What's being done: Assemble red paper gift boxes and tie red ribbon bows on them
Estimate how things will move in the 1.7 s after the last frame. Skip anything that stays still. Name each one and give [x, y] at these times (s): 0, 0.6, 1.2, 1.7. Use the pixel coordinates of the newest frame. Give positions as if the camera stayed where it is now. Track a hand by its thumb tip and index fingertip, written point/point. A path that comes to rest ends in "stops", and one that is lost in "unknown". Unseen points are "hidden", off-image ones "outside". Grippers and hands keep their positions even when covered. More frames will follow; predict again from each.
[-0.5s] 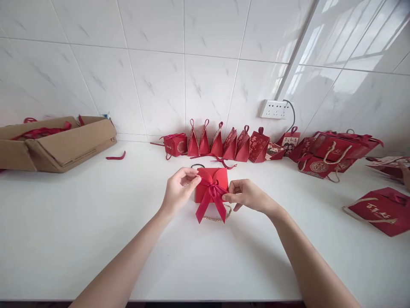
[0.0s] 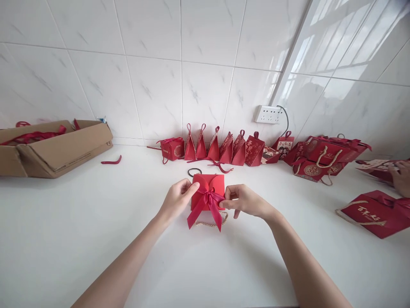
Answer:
left hand: [198, 182]/[187, 193] [194, 180]/[192, 186] [191, 177]/[192, 181] [191, 178]/[192, 183]
right hand: [218, 202]/[230, 202] [219, 199]/[229, 204] [220, 198]/[232, 199] [221, 194]/[223, 187]

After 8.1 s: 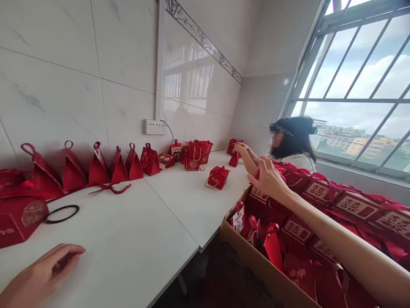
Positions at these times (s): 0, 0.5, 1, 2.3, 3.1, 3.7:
red gift box with gold lettering, round emblem and gold handle: [218, 178] [218, 178] hidden [66, 240] [77, 242] [80, 248]
right hand: [248, 175]/[253, 160] [218, 178]/[222, 169] unknown

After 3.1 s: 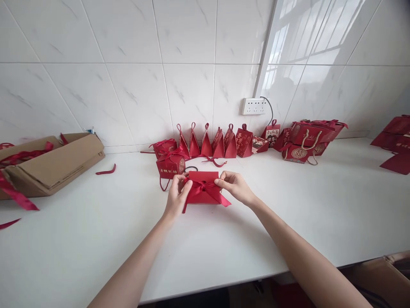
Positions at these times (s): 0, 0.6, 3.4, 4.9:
left hand: [192, 180]/[188, 182] [190, 180]/[190, 188] [188, 178]/[189, 174] [190, 184]/[194, 190]
right hand: [214, 179]/[223, 184] [217, 175]/[225, 184] [222, 191]/[227, 162] unknown

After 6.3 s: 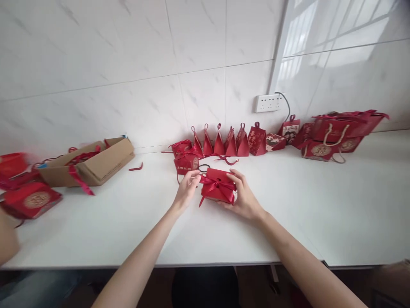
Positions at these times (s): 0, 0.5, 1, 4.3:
red gift box with gold lettering, round emblem and gold handle: [218, 187] [221, 184] [231, 221] hidden
left hand: [199, 175]/[200, 174] [218, 195]/[221, 197] [226, 250]/[236, 252] outside
right hand: [219, 201]/[226, 174] [220, 199]/[231, 171] [228, 243]/[254, 204] [227, 242]/[220, 228]

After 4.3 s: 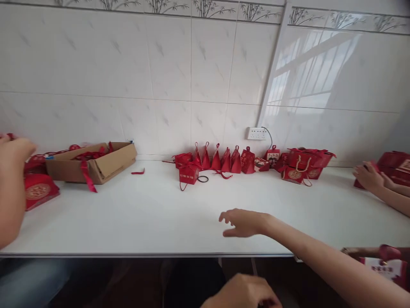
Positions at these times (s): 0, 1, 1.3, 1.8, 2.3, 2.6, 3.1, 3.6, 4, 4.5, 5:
red gift box with ribbon bow and red cord handle: [188, 174] [187, 169] [217, 180] [215, 192] [218, 190] stops
left hand: [270, 296]/[270, 300] [195, 173]/[178, 167] [220, 195]/[206, 177] [212, 184]/[207, 176] [214, 186]/[211, 179] [214, 185]/[211, 178] [213, 183]/[210, 177] [212, 183]/[207, 174] [219, 187]/[207, 173] [220, 185]/[211, 177] [220, 185]/[211, 178]
right hand: [226, 235]/[219, 226] [213, 189]/[211, 193] [232, 176]/[225, 175] [222, 180]/[216, 176] [233, 179]/[232, 183] [228, 188]/[233, 196] [224, 203]/[225, 212] [223, 204]/[223, 213] [223, 202]/[224, 212] [221, 207]/[223, 218] [227, 189]/[229, 187]

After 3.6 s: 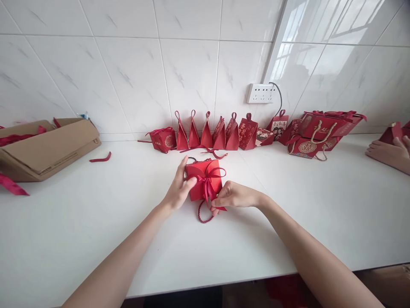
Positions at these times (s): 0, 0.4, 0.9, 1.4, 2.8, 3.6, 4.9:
left hand: [195, 173]/[189, 157] [204, 180]/[189, 157] [206, 176]/[194, 162] [207, 176]/[194, 165] [187, 169]/[186, 178] [207, 191]/[212, 194] [203, 176]/[191, 163]
right hand: [211, 204]/[211, 216] [210, 204]/[212, 218] [206, 216]/[211, 225] [216, 182]/[220, 178] [217, 168]/[222, 182] [213, 195]/[215, 157] [214, 189]/[221, 202]

